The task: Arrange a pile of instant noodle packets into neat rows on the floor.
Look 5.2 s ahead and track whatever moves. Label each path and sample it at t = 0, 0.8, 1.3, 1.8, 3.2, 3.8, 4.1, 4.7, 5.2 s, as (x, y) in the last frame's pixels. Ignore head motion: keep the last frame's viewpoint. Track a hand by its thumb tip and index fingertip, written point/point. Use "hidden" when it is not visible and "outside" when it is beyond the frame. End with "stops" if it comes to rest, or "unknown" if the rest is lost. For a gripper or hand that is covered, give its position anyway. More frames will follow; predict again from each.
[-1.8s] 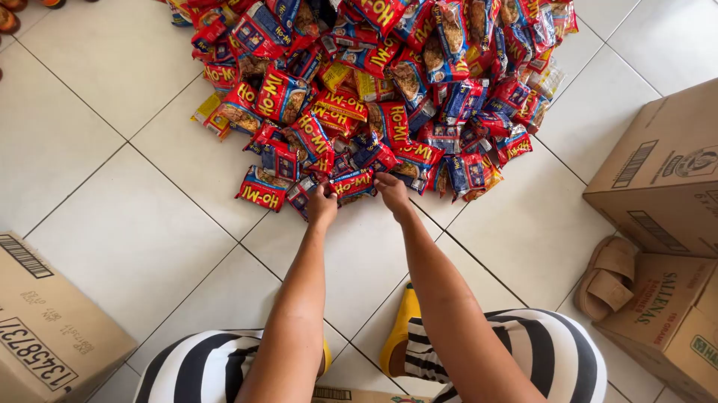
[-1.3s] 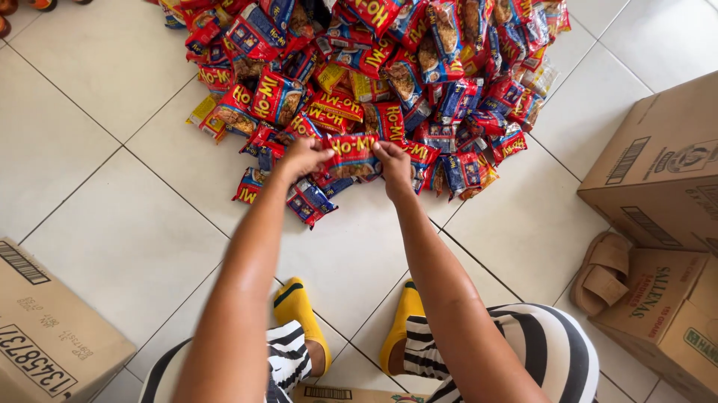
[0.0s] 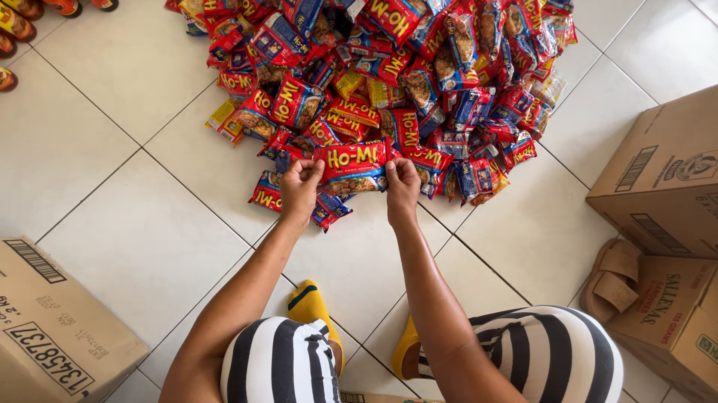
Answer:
red Ho-Mi noodle packet: (353, 167) (247, 235) (233, 263) (231, 266) (231, 266) (231, 266) (231, 266) (231, 266) hidden
red Ho-Mi noodle packet: (267, 191) (267, 191) (267, 191) (261, 187) (324, 185) (340, 191) (331, 186) (236, 228) (237, 253)
left hand: (321, 161)/(320, 167) (224, 240)/(228, 244) (218, 274)/(221, 275) (256, 218)/(260, 215) (297, 181)/(297, 185) (304, 183)/(310, 184) (302, 195)/(304, 191) (212, 240)/(213, 242) (219, 264)/(222, 267)
right hand: (391, 161)/(389, 165) (278, 222)/(276, 215) (265, 261)/(262, 250) (271, 195)/(271, 193) (349, 170)/(354, 178) (378, 176)/(375, 184) (364, 182)/(360, 179) (268, 217)/(268, 216) (259, 241)/(259, 240)

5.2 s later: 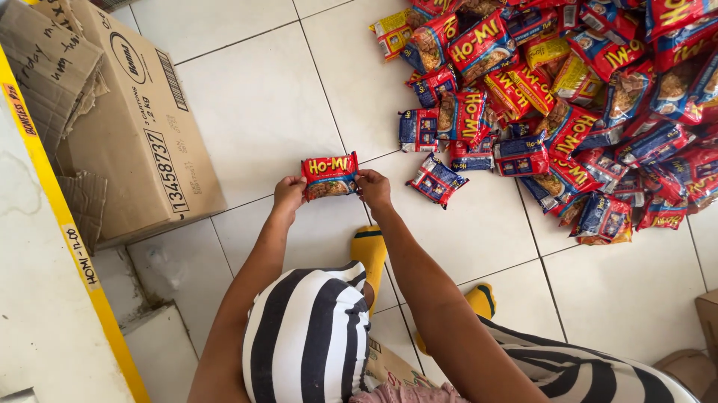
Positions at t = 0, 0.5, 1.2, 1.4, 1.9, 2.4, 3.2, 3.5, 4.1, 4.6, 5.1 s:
red Ho-Mi noodle packet: (330, 177) (330, 180) (329, 164) (325, 154) stops
red Ho-Mi noodle packet: (436, 180) (436, 180) (436, 180) (436, 180) (436, 180) (436, 180) (478, 217) (481, 212) (479, 193) (472, 189) (404, 185)
left hand: (305, 177)/(305, 181) (309, 183)/(308, 187) (298, 176)/(299, 179) (303, 166)/(307, 177) (308, 171)/(308, 178) (352, 159)/(341, 157) (457, 195)/(464, 209) (455, 192)/(441, 179) (440, 179)/(442, 178) (433, 175)/(431, 179) (372, 180)/(368, 180)
right hand: (354, 177)/(354, 175) (354, 178)/(352, 179) (355, 166)/(354, 168) (351, 158)/(350, 158) (348, 152)/(345, 158) (392, 170)/(392, 168) (474, 210)/(474, 212) (484, 210)/(483, 204) (498, 196)/(490, 194) (495, 196)/(491, 192) (429, 187)/(428, 189)

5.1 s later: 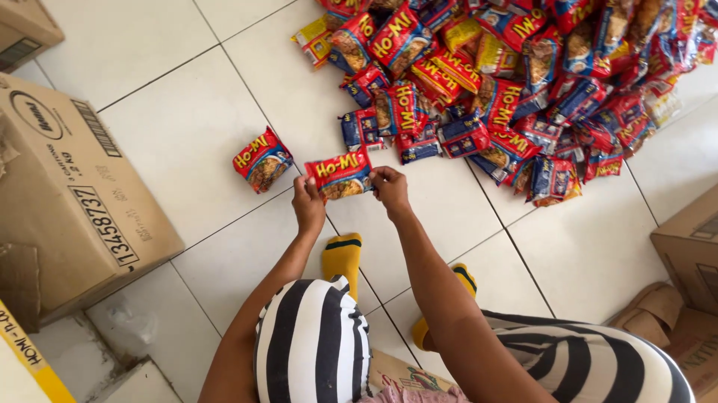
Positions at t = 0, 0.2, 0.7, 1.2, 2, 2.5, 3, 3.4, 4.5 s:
red Ho-Mi noodle packet: (340, 175) (316, 193) (292, 198) (272, 180) (263, 164) stops
red Ho-Mi noodle packet: (361, 129) (361, 129) (361, 129) (361, 129) (361, 129) (354, 119) (355, 120) (367, 136) (387, 180)
red Ho-Mi noodle packet: (398, 109) (398, 109) (398, 109) (398, 109) (398, 109) (390, 103) (395, 109) (433, 142) (455, 164)
left hand: (312, 178)/(310, 179) (291, 202)/(293, 204) (270, 210)/(272, 214) (249, 192)/(248, 196) (335, 131)/(331, 127) (370, 155)/(358, 118) (364, 149)/(357, 119) (347, 124)/(353, 123) (384, 190)/(378, 145)
right hand: (371, 172)/(370, 175) (344, 185)/(343, 186) (320, 191)/(317, 190) (308, 178)/(302, 173) (376, 122)/(380, 122) (392, 119)/(410, 117) (395, 124)/(409, 122) (452, 140)/(456, 137) (459, 168)/(462, 150)

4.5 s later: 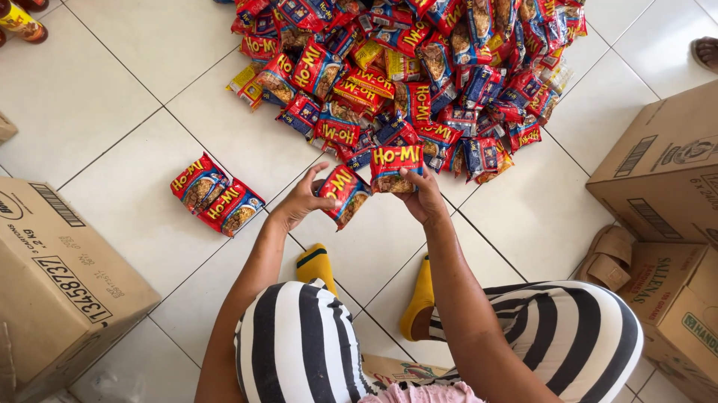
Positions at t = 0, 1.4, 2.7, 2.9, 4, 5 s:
red Ho-Mi noodle packet: (342, 195) (230, 203) hidden hidden hidden hidden
red Ho-Mi noodle packet: (396, 168) (233, 196) (204, 207) stops
red Ho-Mi noodle packet: (338, 125) (338, 125) (338, 125) (338, 125) (333, 130) (319, 180)
red Ho-Mi noodle packet: (395, 135) (395, 135) (395, 135) (395, 135) (403, 122) (414, 168)
left hand: (339, 204)/(329, 165) (201, 203)/(220, 199) (219, 190)/(210, 188) (263, 173)/(263, 171) (341, 140)/(324, 128) (320, 184)/(314, 172)
right hand: (403, 171)/(404, 155) (249, 185)/(250, 183) (285, 166)/(292, 159) (323, 155)/(326, 148) (399, 139)/(415, 121) (420, 174)/(427, 161)

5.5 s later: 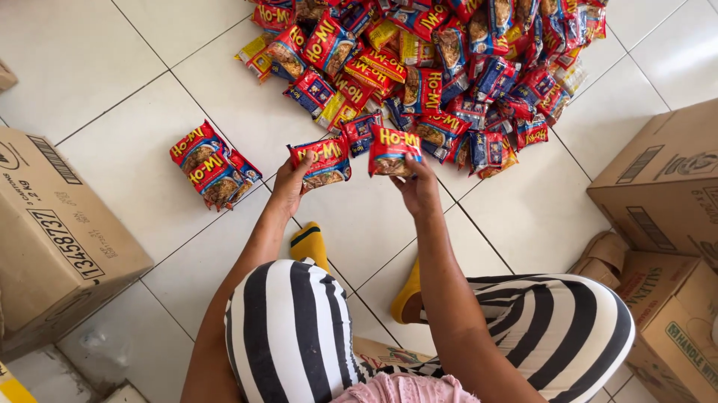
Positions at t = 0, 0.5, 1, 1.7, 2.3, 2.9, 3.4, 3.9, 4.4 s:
red Ho-Mi noodle packet: (321, 162) (302, 184) (276, 198) hidden hidden hidden hidden hidden hidden
red Ho-Mi noodle packet: (395, 152) (308, 179) (275, 192) (241, 118) (206, 122) (203, 128) stops
red Ho-Mi noodle packet: (311, 92) (311, 92) (311, 92) (311, 92) (311, 92) (311, 92) (311, 92) (303, 103) (300, 149)
red Ho-Mi noodle packet: (360, 132) (360, 132) (360, 132) (360, 132) (360, 132) (360, 132) (353, 138) (358, 143) (374, 168)
left hand: (308, 153)/(315, 153) (292, 179)/(296, 170) (273, 209)/(265, 200) (231, 127)/(209, 114) (233, 150)/(218, 135) (254, 136)/(243, 124) (287, 116)/(313, 95) (290, 118)/(305, 102) (281, 150)/(290, 156)
right hand: (410, 157)/(409, 147) (324, 179)/(325, 168) (300, 181)/(298, 176) (273, 124)/(271, 118) (244, 128)/(242, 118) (323, 129)/(322, 126) (367, 146)/(366, 132) (370, 163)/(359, 135) (382, 168)/(381, 160)

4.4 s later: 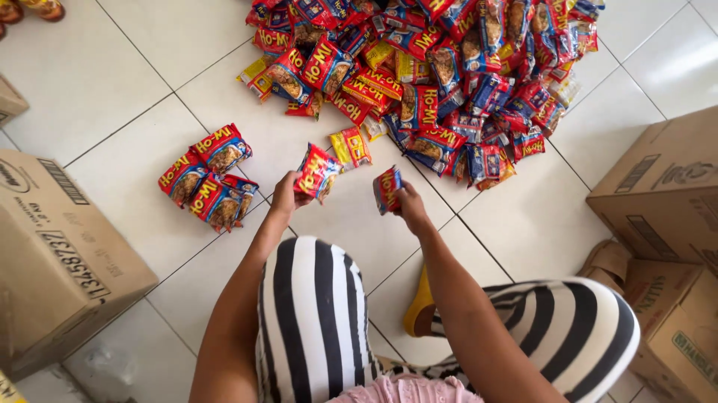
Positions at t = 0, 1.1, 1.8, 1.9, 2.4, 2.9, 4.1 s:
red Ho-Mi noodle packet: (316, 172) (337, 142) (346, 153) (346, 156) (331, 161) (285, 176) hidden
red Ho-Mi noodle packet: (388, 189) (426, 162) (400, 148) (397, 151) (362, 154) (295, 163) (241, 182)
left hand: (298, 173)/(306, 179) (318, 136)/(318, 133) (332, 140)/(340, 140) (340, 147)/(343, 144) (323, 161)/(316, 155) (283, 170)/(282, 165) (278, 231)/(269, 229)
right hand: (396, 190)/(395, 182) (449, 146)/(442, 139) (425, 136)/(422, 136) (423, 138)/(419, 135) (384, 142)/(381, 139) (313, 145)/(308, 147) (272, 180)/(275, 172)

